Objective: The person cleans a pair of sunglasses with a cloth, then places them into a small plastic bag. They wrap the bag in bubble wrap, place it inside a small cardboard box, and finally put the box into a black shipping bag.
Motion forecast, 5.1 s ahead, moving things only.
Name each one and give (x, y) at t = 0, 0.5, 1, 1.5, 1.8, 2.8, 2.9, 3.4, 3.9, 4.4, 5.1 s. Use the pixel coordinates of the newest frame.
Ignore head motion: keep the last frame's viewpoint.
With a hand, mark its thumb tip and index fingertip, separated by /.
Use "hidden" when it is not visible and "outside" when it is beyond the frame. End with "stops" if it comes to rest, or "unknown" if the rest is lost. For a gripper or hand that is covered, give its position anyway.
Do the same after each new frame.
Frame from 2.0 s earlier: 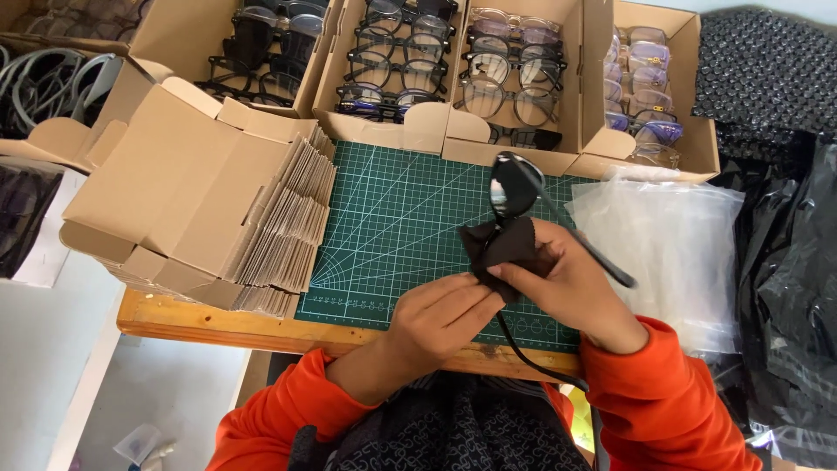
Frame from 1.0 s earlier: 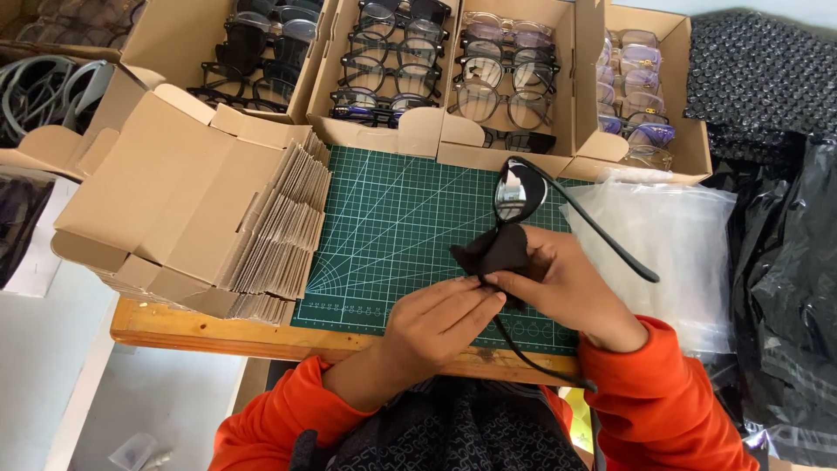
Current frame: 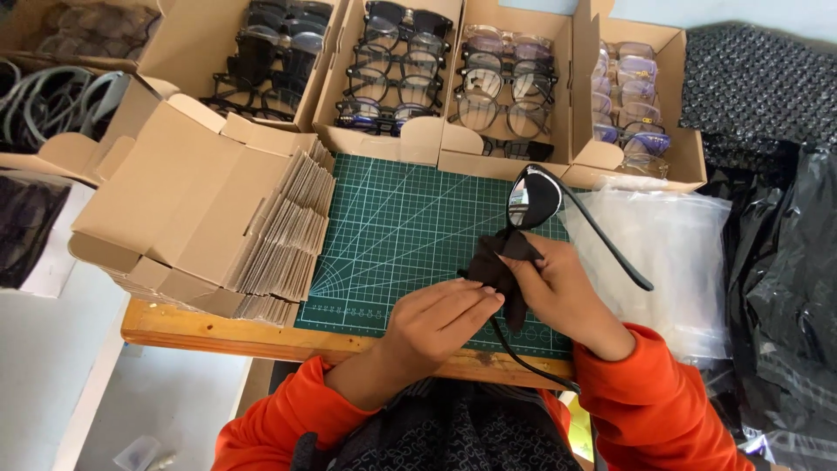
black sunglasses: (514, 234) (506, 227) (499, 227) (511, 232) (502, 233) (514, 240) (526, 228) (523, 230) (496, 245) (505, 281) (501, 289)
black cleaning cloth: (504, 271) (506, 253) (492, 258) (498, 259) (496, 262) (526, 276) (523, 270) (516, 263) (576, 205) (572, 227) (630, 214)
left hand: (497, 291)/(506, 292) (497, 292)/(506, 291) (491, 286)/(500, 287) (500, 290)/(509, 295) (503, 292)/(507, 295) (485, 269)/(478, 195) (508, 320)/(504, 240) (483, 271)/(483, 276) (461, 256)/(469, 260) (471, 279)/(478, 280) (472, 276)/(478, 284)
right hand: (508, 246)/(510, 281) (512, 246)/(524, 278) (480, 267)/(478, 274) (480, 268)/(486, 266) (485, 265)/(487, 267) (501, 253)/(506, 282) (505, 238)/(504, 260) (512, 238)/(514, 269) (598, 195)/(553, 182) (564, 202)/(543, 175) (633, 182)/(605, 160)

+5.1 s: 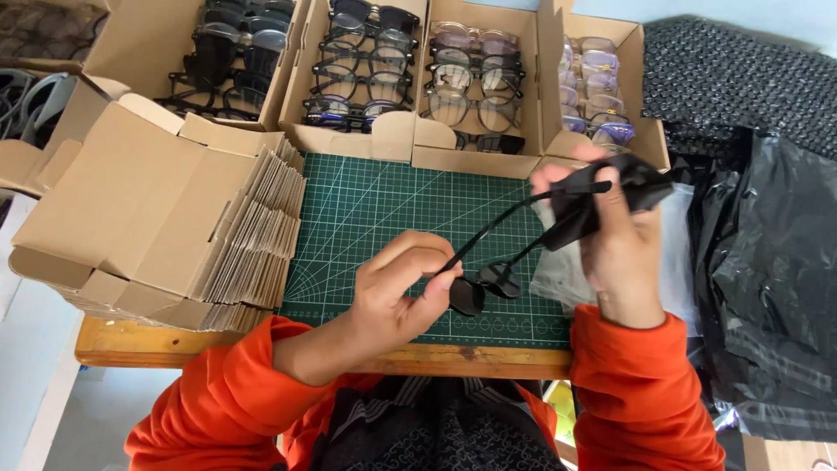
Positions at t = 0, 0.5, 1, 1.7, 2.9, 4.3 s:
black sunglasses: (481, 280) (479, 279) (466, 264) (451, 247) (446, 242) (595, 286)
black cleaning cloth: (602, 199) (578, 203) (614, 205) (519, 249) (604, 211) (615, 208)
left hand: (451, 267)/(458, 275) (451, 267)/(455, 273) (455, 267)/(451, 269) (461, 283)/(451, 283) (485, 288)/(474, 288) (473, 299)/(483, 271)
right hand: (604, 167)/(576, 148) (580, 169)/(547, 158) (652, 189)/(610, 161) (529, 279)/(513, 183) (601, 208)/(605, 149) (618, 230)/(603, 240)

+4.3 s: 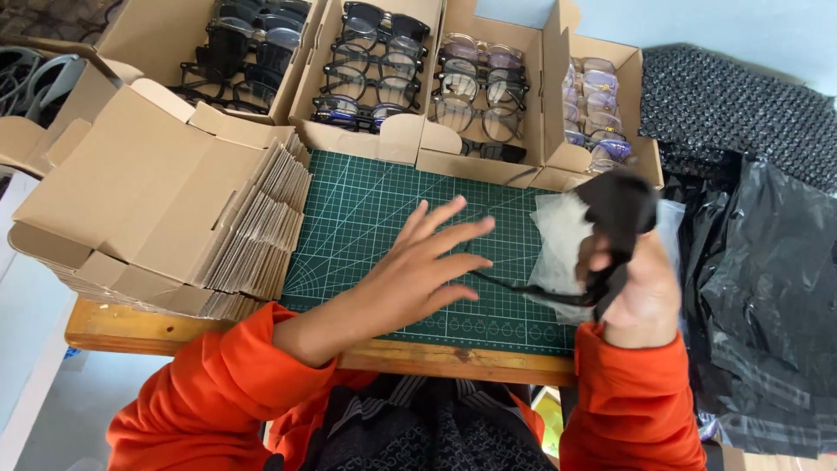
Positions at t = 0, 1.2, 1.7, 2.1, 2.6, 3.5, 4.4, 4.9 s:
black sunglasses: (595, 290) (522, 211) (529, 222) (531, 231) (538, 243) (541, 253) (542, 254) (534, 237)
black cleaning cloth: (617, 216) (575, 241) (553, 252) (611, 221) (579, 230) (570, 229) (564, 242) (549, 231)
left hand: (476, 298)/(487, 270) (460, 263)/(468, 245) (463, 270)/(469, 248) (465, 280)/(474, 252) (465, 290)/(478, 269) (472, 292)/(485, 274) (478, 282)/(490, 264) (465, 277)/(478, 257)
right hand: (619, 237)/(604, 246) (549, 242)/(560, 209) (543, 259)/(615, 256) (596, 238)/(645, 233) (593, 229)/(614, 196) (605, 205)/(571, 220) (577, 227)/(592, 213) (555, 246)/(571, 197)

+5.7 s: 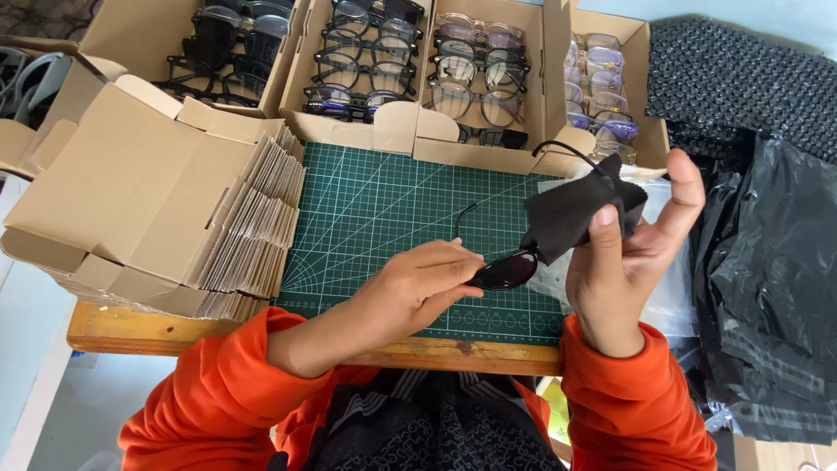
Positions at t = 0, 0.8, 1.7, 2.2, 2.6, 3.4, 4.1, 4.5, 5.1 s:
black sunglasses: (539, 245) (540, 239) (514, 203) (521, 207) (518, 202) (521, 221) (524, 226) (519, 224) (528, 231)
black cleaning cloth: (578, 212) (557, 226) (526, 263) (519, 243) (517, 249) (493, 259) (507, 258) (493, 254) (498, 266)
left hand: (474, 295)/(490, 270) (467, 285)/(481, 251) (460, 259)/(473, 234) (470, 265)/(483, 243) (468, 265)/(479, 245) (471, 273)/(494, 265) (479, 280)/(494, 266) (469, 277)/(482, 256) (473, 286)/(487, 267)
right hand: (607, 208)/(673, 157) (558, 229)/(632, 187) (533, 214)/(535, 246) (556, 206)/(528, 206) (522, 263)/(531, 271) (496, 247)/(549, 223) (527, 244)/(573, 219) (484, 266)/(580, 188) (505, 248)/(598, 184)

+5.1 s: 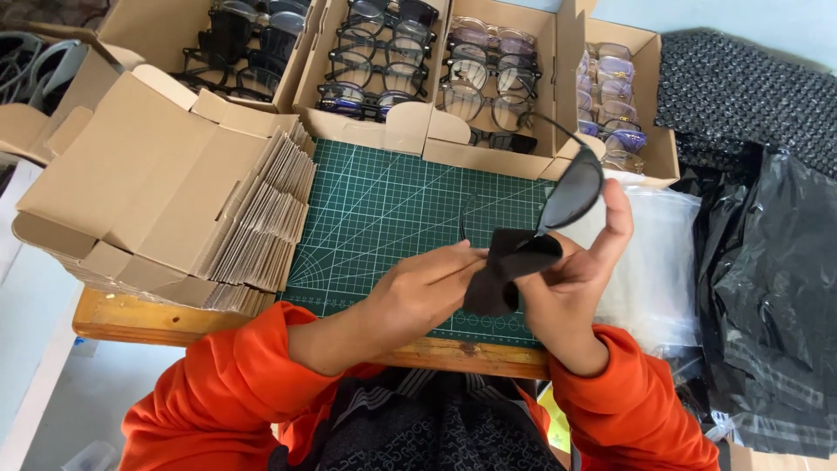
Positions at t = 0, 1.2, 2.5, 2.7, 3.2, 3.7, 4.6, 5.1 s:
black sunglasses: (539, 234) (542, 232) (514, 240) (515, 243) (484, 253) (472, 226) (492, 250) (493, 250)
black cleaning cloth: (507, 268) (513, 260) (505, 269) (513, 275) (515, 249) (623, 230) (593, 205) (647, 187)
left hand: (481, 287)/(497, 268) (485, 282)/(501, 270) (491, 279)/(496, 263) (491, 285)/(501, 265) (431, 229)/(449, 217) (408, 212)/(423, 196) (445, 249)/(453, 236) (456, 247)/(464, 235)
right hand: (516, 250)/(611, 191) (537, 242)/(587, 196) (496, 280)/(516, 232) (530, 266)/(533, 241) (520, 255)/(501, 247) (644, 219)/(669, 212) (609, 208)/(629, 184) (667, 188)/(687, 164)

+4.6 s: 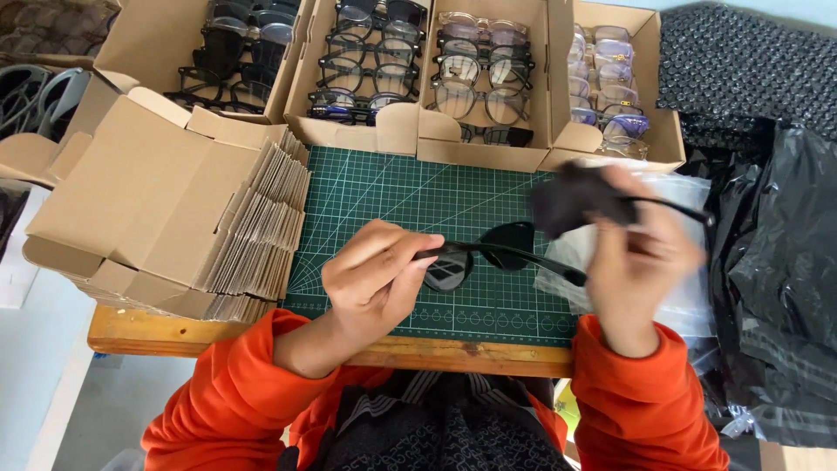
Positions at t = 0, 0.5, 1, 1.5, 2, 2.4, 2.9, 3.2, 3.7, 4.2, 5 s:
black sunglasses: (477, 251) (479, 252) (479, 261) (459, 254) (456, 252) (459, 251) (443, 205) (465, 224) (467, 246) (473, 233) (477, 238)
black cleaning cloth: (579, 200) (635, 178) (508, 280) (576, 249) (582, 248) (493, 281) (515, 244) (493, 241) stops
left hand: (427, 254)/(435, 240) (440, 251)/(446, 238) (470, 282)/(466, 276) (486, 294)/(481, 285) (485, 297)/(481, 284) (461, 285)/(466, 293) (392, 211)/(400, 197) (410, 225)/(414, 212) (407, 205)/(415, 177) (402, 191)/(420, 185) (401, 196)/(421, 186)
right hand: (598, 202)/(617, 176) (658, 177)/(676, 151) (529, 294)/(521, 246) (624, 249)/(621, 184) (628, 248)/(624, 186) (493, 294)/(499, 242) (515, 263)/(507, 223) (542, 234)/(567, 186) (541, 224)/(563, 162) (541, 223)/(544, 162) (542, 227)/(536, 163)

